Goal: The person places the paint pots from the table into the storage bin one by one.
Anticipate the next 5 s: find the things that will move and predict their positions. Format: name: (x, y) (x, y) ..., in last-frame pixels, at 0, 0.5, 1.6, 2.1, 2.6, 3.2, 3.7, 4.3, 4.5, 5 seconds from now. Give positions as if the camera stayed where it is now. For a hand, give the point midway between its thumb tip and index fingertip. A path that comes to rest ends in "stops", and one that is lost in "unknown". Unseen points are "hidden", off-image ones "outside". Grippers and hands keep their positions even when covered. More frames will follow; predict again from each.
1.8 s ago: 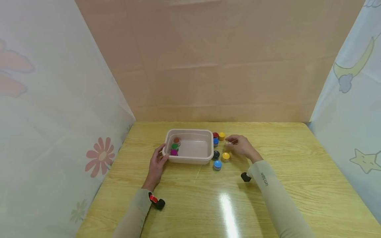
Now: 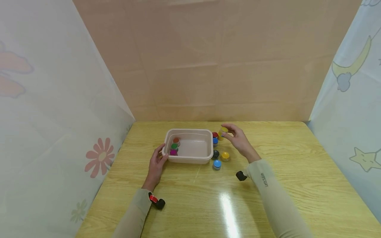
mustard-yellow paint pot: (223, 132) (212, 134) (185, 139) (185, 143) stops
right hand: (225, 129) (216, 132) (188, 138) (185, 144) (185, 144) (185, 143) (186, 142) (197, 136) (207, 135) (224, 138)

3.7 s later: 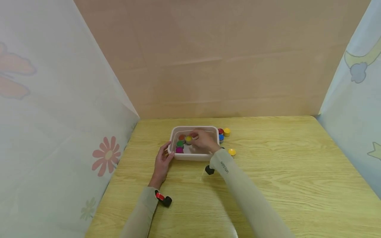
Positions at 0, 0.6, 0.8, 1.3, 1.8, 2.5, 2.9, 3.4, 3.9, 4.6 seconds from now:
yellow paint pot: (232, 153) (232, 153) (232, 153) (232, 153) (232, 153) (232, 153) (233, 149) (241, 137) (242, 132) (240, 131)
right hand: (192, 139) (203, 133) (213, 132) (231, 135) (235, 146) (235, 152) (236, 149) (244, 135) (247, 128) (245, 130)

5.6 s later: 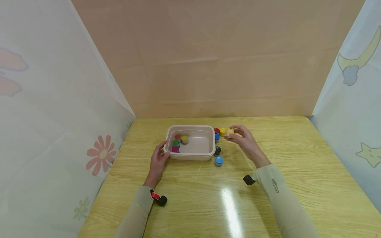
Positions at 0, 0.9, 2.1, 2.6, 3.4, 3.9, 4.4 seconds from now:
yellow paint pot: (230, 133) (217, 133) (193, 133) (185, 135) (185, 141) (185, 143) (185, 145)
right hand: (233, 131) (220, 132) (195, 133) (187, 135) (186, 142) stops

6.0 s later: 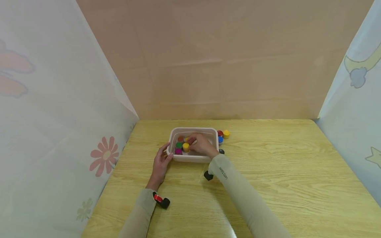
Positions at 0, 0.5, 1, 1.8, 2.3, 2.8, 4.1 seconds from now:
yellow paint pot: (226, 134) (226, 134) (226, 134) (226, 133) (226, 134) (227, 134) (224, 120)
right hand: (190, 146) (196, 135) (223, 121) (227, 133) (228, 134) (229, 133) (226, 119)

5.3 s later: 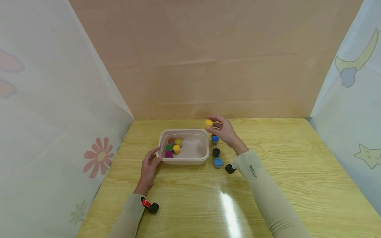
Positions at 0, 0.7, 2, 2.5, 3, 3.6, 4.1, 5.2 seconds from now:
yellow paint pot: (208, 124) (201, 129) (181, 149) (178, 153) (178, 154) stops
right hand: (209, 124) (202, 129) (182, 151) (179, 155) (179, 156) (179, 155) (190, 136) (216, 131)

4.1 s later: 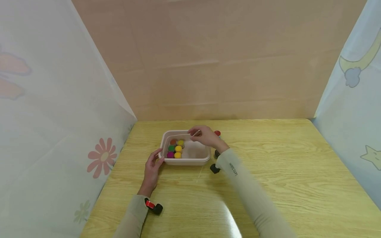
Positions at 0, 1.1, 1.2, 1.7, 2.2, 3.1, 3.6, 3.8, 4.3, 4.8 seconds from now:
red paint pot: (217, 133) (217, 133) (217, 134) (217, 133) (217, 130) (220, 123) (220, 123) (220, 123) (217, 124) (209, 125)
right hand: (192, 137) (218, 132) (218, 132) (219, 131) (221, 125) (224, 120) (220, 122) (219, 123) (215, 124) (209, 124)

